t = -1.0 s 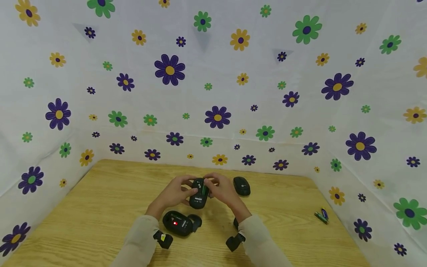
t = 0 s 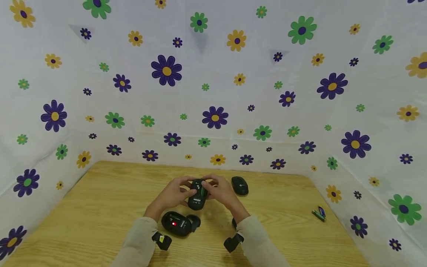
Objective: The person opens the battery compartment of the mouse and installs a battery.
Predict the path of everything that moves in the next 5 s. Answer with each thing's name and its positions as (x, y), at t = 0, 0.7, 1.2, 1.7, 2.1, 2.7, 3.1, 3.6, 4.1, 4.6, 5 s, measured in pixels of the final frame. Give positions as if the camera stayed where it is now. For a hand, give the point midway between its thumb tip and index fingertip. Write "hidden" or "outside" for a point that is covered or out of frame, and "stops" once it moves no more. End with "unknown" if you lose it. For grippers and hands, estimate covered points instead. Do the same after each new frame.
black wireless mouse: (197, 194) (197, 194) (196, 194) (195, 194) (195, 194) (194, 193) (190, 192) (187, 189) stops
green battery: (203, 192) (202, 191) (202, 192) (200, 192) (200, 192) (199, 190) (194, 188) (190, 185) stops
left hand: (199, 184) (199, 183) (198, 183) (197, 183) (196, 183) (195, 183) (191, 182) (188, 180) (185, 181) stops
right hand: (203, 179) (203, 179) (202, 179) (201, 180) (201, 180) (200, 180) (196, 182) (193, 180) stops

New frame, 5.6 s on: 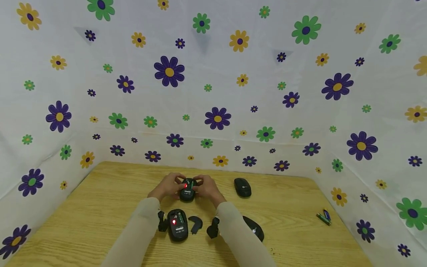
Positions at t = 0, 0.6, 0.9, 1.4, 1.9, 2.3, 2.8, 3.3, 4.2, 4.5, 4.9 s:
black wireless mouse with white logo: (252, 228) (252, 228) (252, 228) (252, 228) (252, 228) (252, 228) (252, 228) (252, 228) (252, 228) (250, 234) (247, 236)
left hand: (187, 181) (187, 181) (187, 181) (187, 176) (201, 174) (211, 182) (222, 197) (231, 207) (240, 221) stops
right hand: (195, 182) (195, 182) (195, 183) (201, 180) (211, 178) (225, 185) (241, 195) (252, 202) (252, 213) (252, 215) (248, 219)

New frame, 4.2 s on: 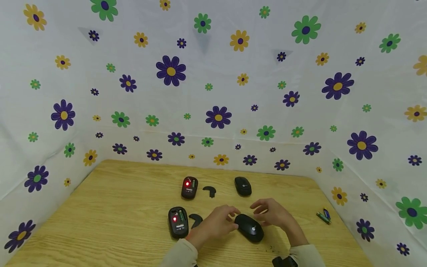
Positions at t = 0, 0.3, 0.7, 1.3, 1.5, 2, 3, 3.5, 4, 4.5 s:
black wireless mouse with white logo: (249, 228) (249, 228) (245, 229) (241, 231) (241, 231) (241, 231) (240, 221) (238, 217) (236, 215) (236, 213)
left hand: (241, 218) (239, 218) (239, 219) (241, 223) (240, 226) (236, 225) (236, 215) (234, 210) (233, 207) (233, 204)
right hand: (252, 211) (252, 213) (248, 217) (245, 218) (245, 218) (244, 218) (243, 209) (241, 204) (239, 202) (240, 200)

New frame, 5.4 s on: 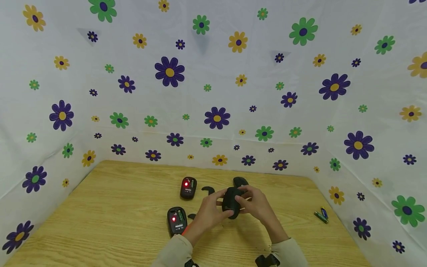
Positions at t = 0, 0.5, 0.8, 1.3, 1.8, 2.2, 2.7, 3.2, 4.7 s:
black wireless mouse with white logo: (232, 203) (230, 203) (229, 203) (227, 201) (228, 200) (226, 195) (224, 198) (225, 203) (229, 209)
curved black battery cover: hidden hidden hidden hidden hidden hidden (226, 187) (228, 191) (231, 197)
left hand: (232, 198) (232, 197) (231, 196) (229, 194) (229, 191) (223, 186) (224, 186) (226, 191) (229, 198)
right hand: (237, 192) (236, 192) (235, 191) (233, 191) (234, 195) (234, 200) (229, 207) (233, 193) (232, 198)

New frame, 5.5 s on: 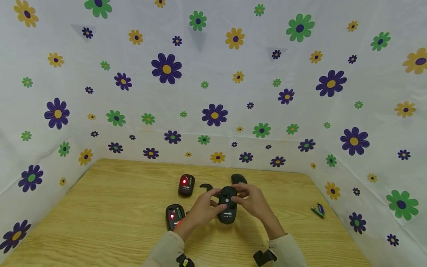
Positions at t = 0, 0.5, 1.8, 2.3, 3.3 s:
curved black battery cover: (230, 191) (234, 185) (271, 214) (272, 221) (275, 224)
right hand: (232, 191) (236, 186) (270, 211) (272, 218) (271, 220)

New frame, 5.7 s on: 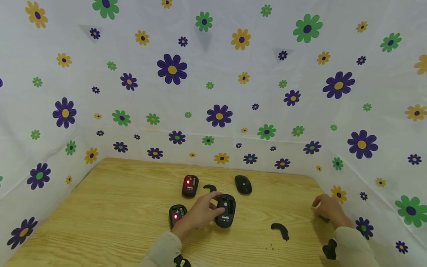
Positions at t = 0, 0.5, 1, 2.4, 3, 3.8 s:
green battery: (324, 218) (321, 218) (318, 218) (263, 197) (249, 198) (234, 202)

